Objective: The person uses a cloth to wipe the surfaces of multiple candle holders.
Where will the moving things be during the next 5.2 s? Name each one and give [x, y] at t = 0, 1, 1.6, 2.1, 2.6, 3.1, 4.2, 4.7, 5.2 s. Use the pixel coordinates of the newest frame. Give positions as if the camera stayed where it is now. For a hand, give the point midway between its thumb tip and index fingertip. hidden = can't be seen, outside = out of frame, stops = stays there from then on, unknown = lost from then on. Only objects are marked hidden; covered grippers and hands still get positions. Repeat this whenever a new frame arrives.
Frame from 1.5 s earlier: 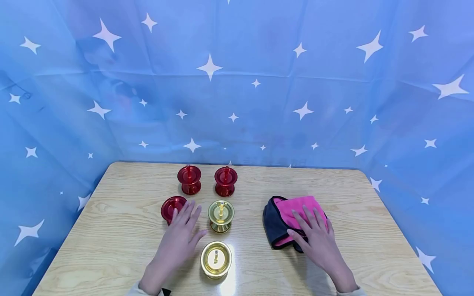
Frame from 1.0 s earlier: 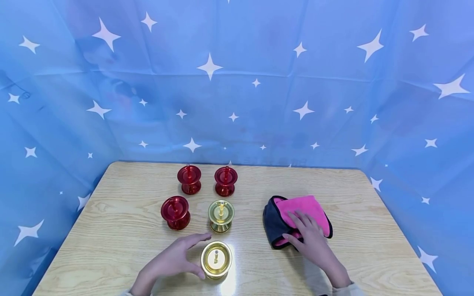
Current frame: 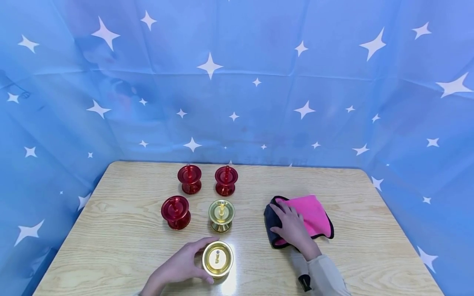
gold candle holder: [217, 260] [245, 239] [250, 225] [250, 224] [249, 226] [250, 228] [250, 230] [253, 232] [254, 223]
pink and dark gray cloth: [295, 220] [284, 223] [273, 235] [270, 241] [270, 243] [271, 243] [271, 241] [274, 242] [289, 215]
left hand: [223, 258] [252, 236] [261, 221] [262, 224] [265, 227] [267, 229] [267, 224] [269, 227] [262, 218]
right hand: [277, 217] [287, 206] [271, 212] [266, 219] [266, 225] [271, 225] [270, 226] [276, 230] [297, 205]

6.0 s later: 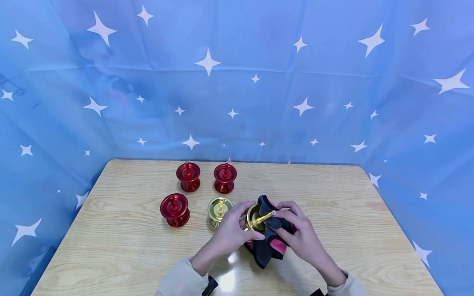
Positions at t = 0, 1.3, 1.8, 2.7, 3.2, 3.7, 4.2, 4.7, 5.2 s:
gold candle holder: [254, 222] [252, 215] [251, 219] [252, 213] [250, 214] [249, 215] [250, 221] [247, 207] [254, 203]
pink and dark gray cloth: [270, 234] [266, 230] [268, 226] [264, 232] [264, 230] [264, 225] [267, 223] [269, 225] [264, 233]
left hand: [267, 219] [263, 210] [261, 215] [260, 210] [259, 212] [257, 210] [258, 214] [250, 199] [252, 190]
right hand: [278, 223] [275, 212] [274, 212] [275, 214] [272, 213] [271, 208] [270, 209] [284, 206] [278, 214]

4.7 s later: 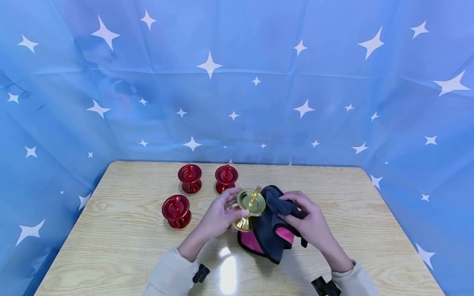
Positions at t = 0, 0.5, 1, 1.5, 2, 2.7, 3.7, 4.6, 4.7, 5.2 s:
gold candle holder: [248, 208] [255, 204] [254, 204] [256, 204] [253, 205] [255, 207] [252, 206] [255, 206] [253, 207] [258, 208]
pink and dark gray cloth: [270, 226] [265, 234] [264, 234] [262, 232] [268, 233] stops
left hand: [251, 201] [253, 191] [260, 210] [259, 207] [261, 212] stops
right hand: [285, 207] [279, 215] [279, 211] [279, 209] [274, 211] [277, 212] [276, 211] [277, 212] [275, 213] [281, 213]

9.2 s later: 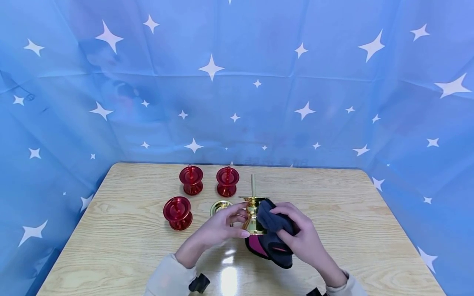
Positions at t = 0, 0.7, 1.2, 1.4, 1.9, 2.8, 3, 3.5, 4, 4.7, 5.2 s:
gold candle holder: [253, 215] [256, 218] [252, 225] [245, 234] [226, 256] [221, 262] stops
gold candle holder: [219, 208] [219, 208] [219, 208] [219, 208] [219, 208] [219, 208] [219, 208] [223, 214] [222, 208] [239, 205] [242, 209]
pink and dark gray cloth: [273, 234] [271, 243] [272, 243] [276, 238] [287, 232] [287, 234] [287, 234] [284, 237] [281, 233] [265, 224] [264, 226]
left hand: [255, 218] [253, 214] [256, 218] [248, 229] [229, 253] [218, 232] [217, 218] [227, 213] [228, 206] [247, 206] [249, 209]
right hand: [279, 221] [279, 220] [280, 225] [289, 220] [304, 211] [303, 214] [301, 214] [299, 218] [293, 213] [270, 207] [265, 210]

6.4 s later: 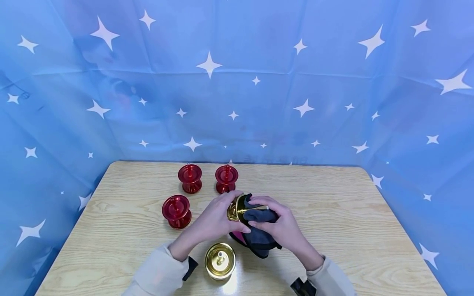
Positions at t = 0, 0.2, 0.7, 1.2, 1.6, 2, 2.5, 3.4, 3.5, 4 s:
gold candle holder: [237, 210] [238, 211] [235, 210] [237, 211] [237, 211] [237, 212] [232, 201] [238, 211] stops
pink and dark gray cloth: [256, 226] [258, 226] [267, 221] [261, 219] [259, 221] [260, 224] [270, 207] [259, 219] [259, 218] [256, 223]
left hand: [253, 210] [253, 211] [246, 208] [249, 207] [252, 206] [251, 208] [240, 198] [249, 207] stops
right hand: [255, 214] [256, 213] [273, 206] [256, 210] [254, 213] [257, 213] [277, 194] [261, 210] [261, 209] [259, 214]

